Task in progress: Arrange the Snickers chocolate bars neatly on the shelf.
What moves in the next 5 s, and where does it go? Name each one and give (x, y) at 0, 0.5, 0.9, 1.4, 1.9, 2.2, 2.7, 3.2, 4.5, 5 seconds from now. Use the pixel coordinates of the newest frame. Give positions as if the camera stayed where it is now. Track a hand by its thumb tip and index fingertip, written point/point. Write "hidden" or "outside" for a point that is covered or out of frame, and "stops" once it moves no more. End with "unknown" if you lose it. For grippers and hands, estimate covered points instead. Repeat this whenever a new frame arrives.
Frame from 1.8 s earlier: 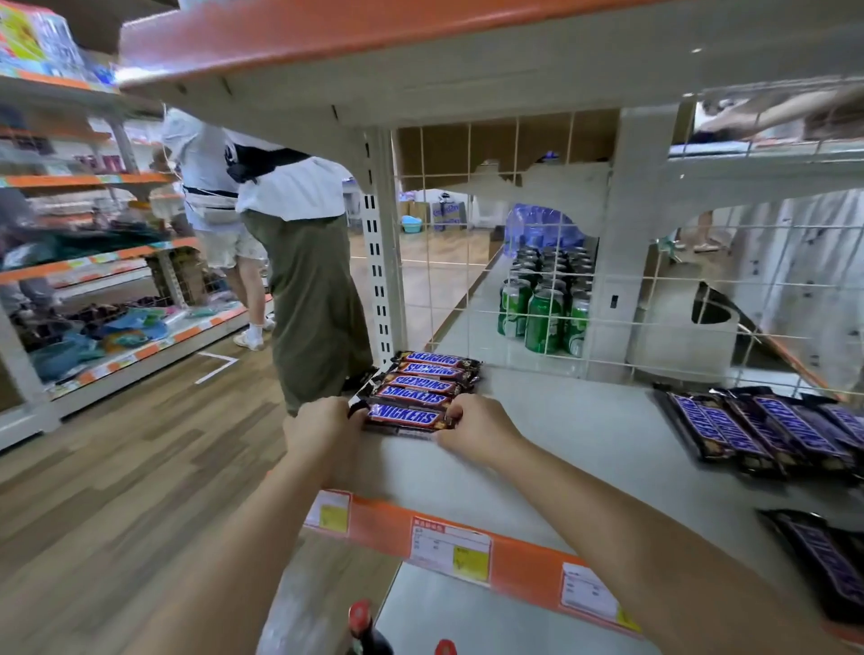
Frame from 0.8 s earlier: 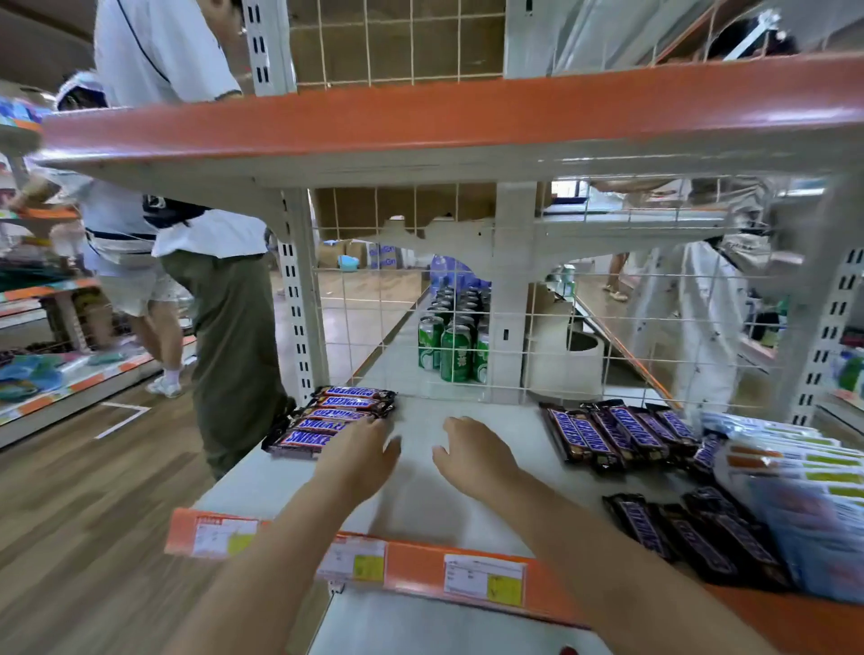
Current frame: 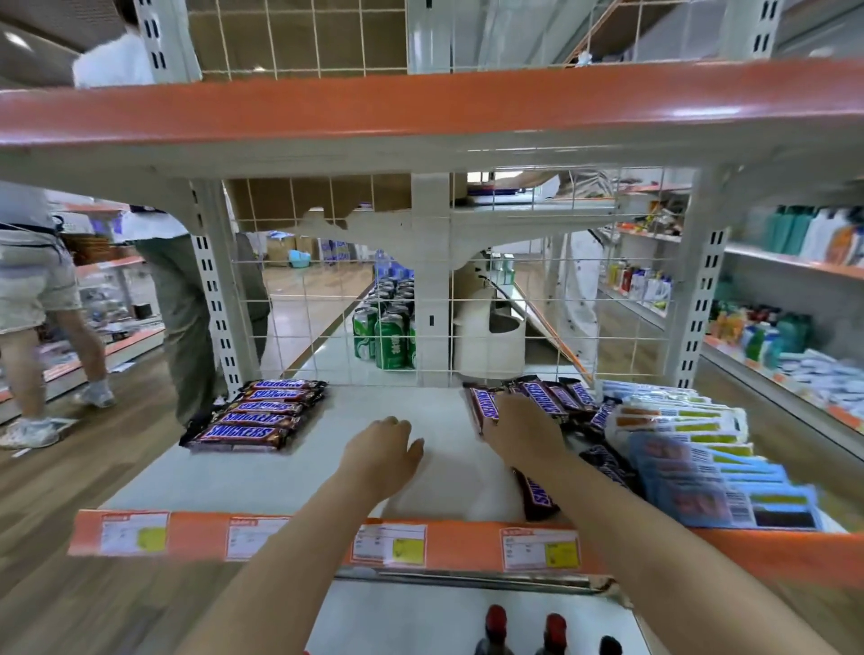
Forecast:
Snickers chocolate bar: (543, 398) (543, 398) (536, 396) (490, 369) (324, 430) (277, 453) (274, 447) (286, 451) (237, 447) (220, 465)
left hand: (419, 431)/(403, 427) (403, 427)/(389, 425) (384, 427)/(370, 430) (328, 421)/(316, 417) (287, 498)/(264, 425) (261, 495)/(250, 450) (252, 488)/(236, 452) (266, 459)/(236, 401) (184, 443)/(190, 464) (174, 462)/(152, 487)
right hand: (491, 414)/(497, 416) (523, 402)/(554, 392) (545, 408)/(555, 403) (519, 398)/(519, 380) (369, 442)/(361, 411) (314, 463)/(305, 428) (333, 394)/(334, 408) (332, 424)/(330, 430) (298, 430)/(302, 431) (271, 454)/(279, 454)

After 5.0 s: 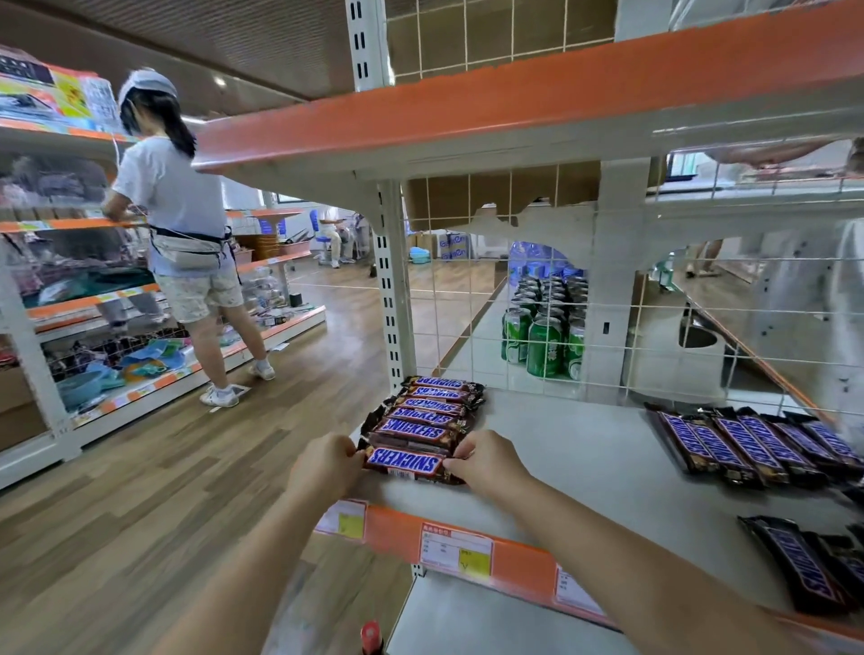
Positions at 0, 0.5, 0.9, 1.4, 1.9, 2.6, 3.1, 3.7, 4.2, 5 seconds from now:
Snickers chocolate bar: (686, 439) (686, 439) (686, 439) (686, 439) (686, 439) (673, 424) (654, 425) (528, 403) (490, 423) (494, 429)
left hand: (359, 450)/(345, 472) (362, 429)/(349, 447) (386, 415)/(375, 417) (553, 450)/(533, 434) (626, 466)/(599, 455) (557, 439)/(538, 430) (538, 437)/(516, 426) (489, 432)/(464, 375) (469, 454)/(446, 436) (474, 467)/(459, 427)
right hand: (446, 457)/(451, 458) (440, 444)/(452, 447) (474, 425)/(479, 420) (600, 453)/(613, 439) (695, 452)/(710, 460) (655, 443)/(673, 436) (666, 436)/(668, 427) (593, 449)/(575, 404) (534, 434)/(532, 401) (553, 423)/(544, 436)

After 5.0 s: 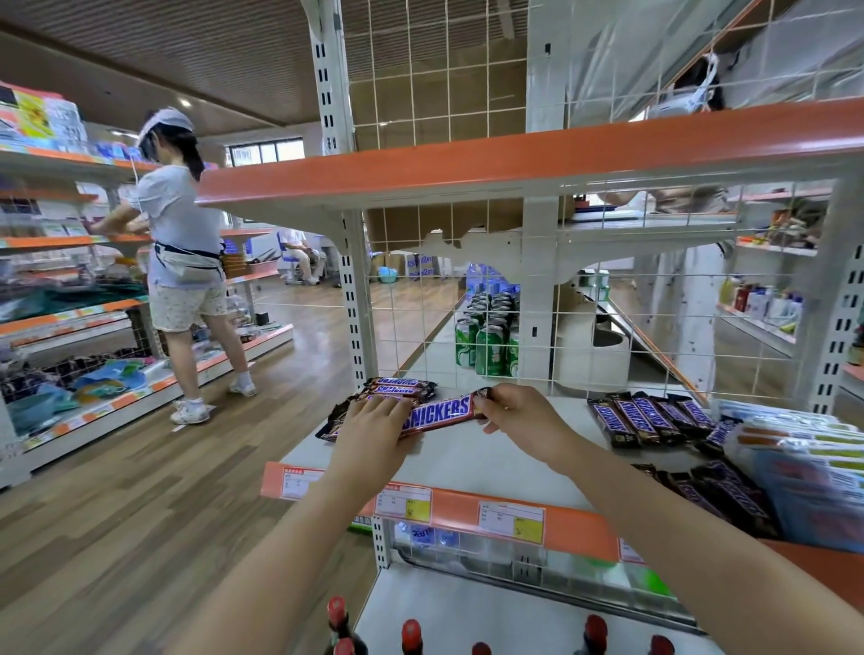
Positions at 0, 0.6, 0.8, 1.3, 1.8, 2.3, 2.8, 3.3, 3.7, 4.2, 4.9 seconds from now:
Snickers chocolate bar: (437, 412) (432, 394) (412, 404) (370, 424) (358, 445) (357, 444) (345, 445) stops
Snickers chocolate bar: (610, 420) (610, 420) (610, 420) (610, 420) (610, 420) (610, 420) (610, 420) (610, 420) (610, 420) (607, 417) (576, 397)
left hand: (418, 437)/(407, 407) (388, 403)/(389, 415) (372, 411)/(379, 421) (320, 424)/(328, 444) (314, 444)/(316, 453) (311, 432)/(304, 435) (403, 419)/(397, 422) (523, 430)/(513, 422) (543, 428)/(532, 419) (522, 422)/(514, 413) (488, 413)/(480, 405)
right hand: (475, 397)/(471, 409) (477, 384)/(467, 398) (454, 392)/(448, 408) (407, 425)/(411, 438) (386, 467)/(397, 460) (380, 453)/(403, 438) (471, 430)/(480, 422) (586, 422)/(595, 417) (614, 424)/(630, 431) (602, 423)/(619, 424) (588, 403)/(588, 387)

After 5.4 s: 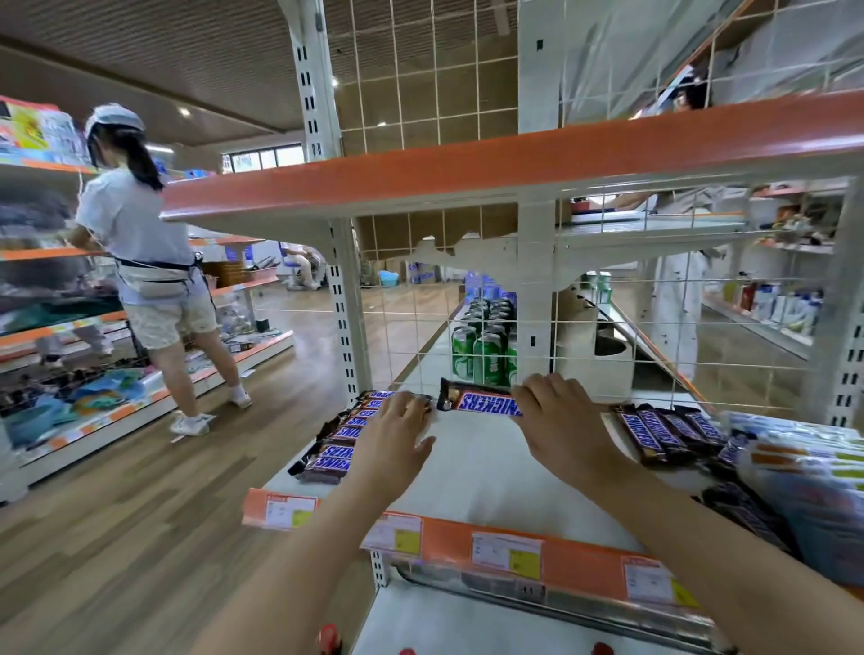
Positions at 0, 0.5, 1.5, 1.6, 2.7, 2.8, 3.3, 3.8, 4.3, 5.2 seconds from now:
Snickers chocolate bar: (486, 402) (445, 434) (434, 448) (431, 452) (363, 463) (359, 468) (353, 477) (341, 487) (334, 488) (322, 489)
left hand: (436, 424)/(426, 385) (430, 435)/(421, 389) (409, 455)/(400, 412) (410, 455)/(397, 410) (325, 457)/(321, 471) (329, 455)/(316, 477) (311, 458)/(312, 473) (301, 464)/(291, 502) (285, 473)/(288, 492) (381, 450)/(369, 449)
right hand: (519, 424)/(524, 398) (482, 428)/(478, 410) (469, 417)/(470, 429) (467, 419)/(468, 432) (403, 448)/(410, 451) (398, 461)/(404, 459) (389, 471)/(398, 466) (372, 482)/(385, 478) (364, 481)/(374, 482) (425, 459)/(432, 446)

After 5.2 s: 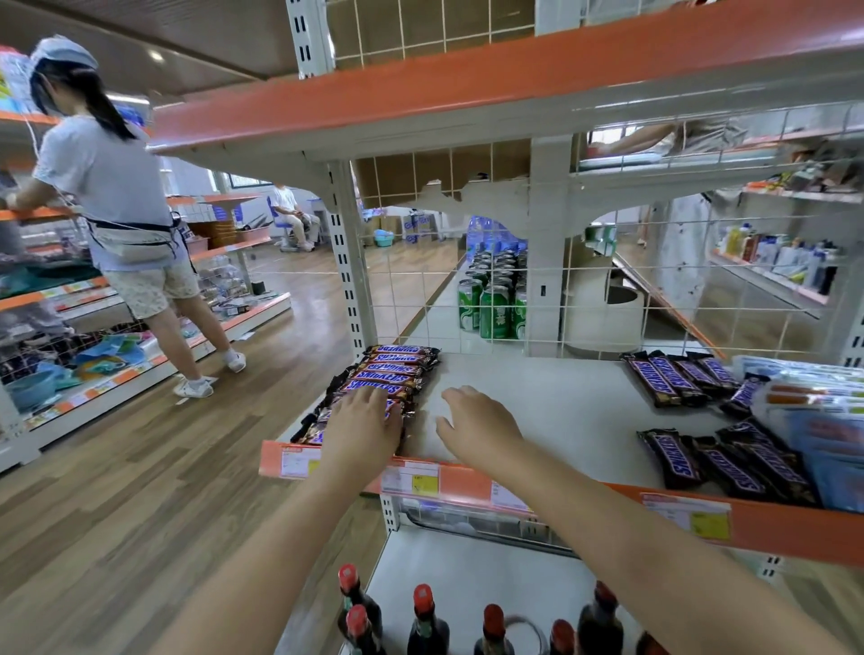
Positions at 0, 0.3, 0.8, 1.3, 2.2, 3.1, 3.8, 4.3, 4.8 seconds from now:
Snickers chocolate bar: (652, 378) (652, 378) (652, 378) (652, 378) (644, 369) (549, 351) (490, 377) (465, 376) (471, 380)
left hand: (395, 399)/(382, 399) (488, 399)/(472, 391) (587, 395)/(567, 387) (557, 387)/(542, 375) (514, 379)/(500, 370) (499, 379)/(480, 349) (460, 388)/(442, 342) (439, 386)/(424, 355) (446, 394)/(427, 361)
right hand: (440, 407)/(446, 394) (530, 396)/(535, 383) (656, 389)/(664, 392) (648, 383)/(667, 387) (647, 393)/(658, 383) (591, 370)/(592, 345) (521, 373)/(524, 353) (523, 335)/(530, 327) (504, 358)/(501, 367)

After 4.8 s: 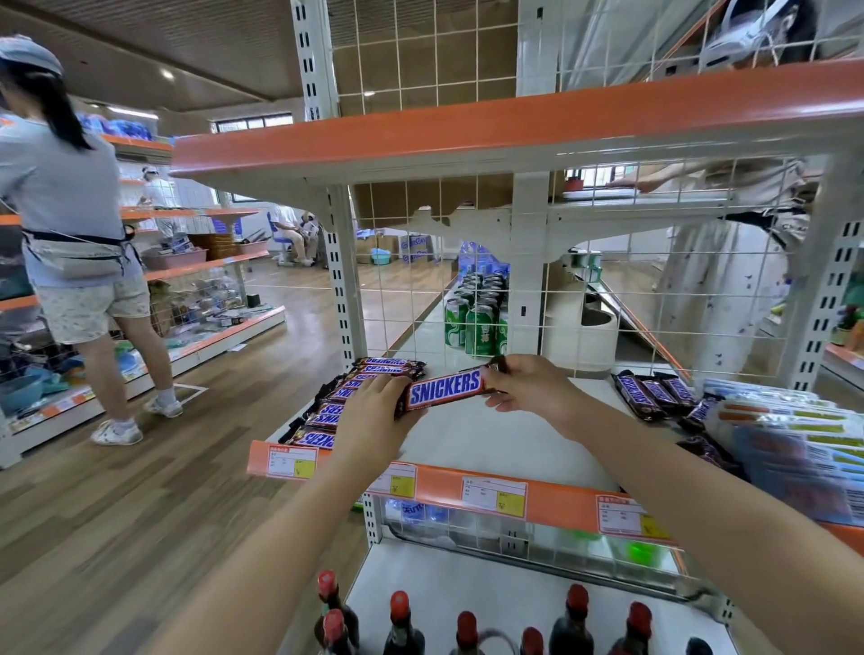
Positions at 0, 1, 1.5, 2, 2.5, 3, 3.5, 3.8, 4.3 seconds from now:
Snickers chocolate bar: (445, 388) (447, 387) (414, 367) (395, 350) stops
left hand: (424, 401)/(409, 371) (402, 390)/(408, 405) (372, 367)/(372, 383) (355, 356)/(360, 361) (363, 356)/(364, 355) (361, 352)/(362, 352) (475, 353)/(461, 349) (540, 366)/(524, 364) (588, 392)/(568, 389)
right hand: (477, 369)/(474, 377) (481, 375)/(477, 380) (445, 364)/(448, 370) (420, 359)/(425, 357) (411, 359)/(417, 362) (422, 356)/(433, 352) (501, 352)/(506, 348) (578, 366)/(585, 364) (648, 395)/(649, 388)

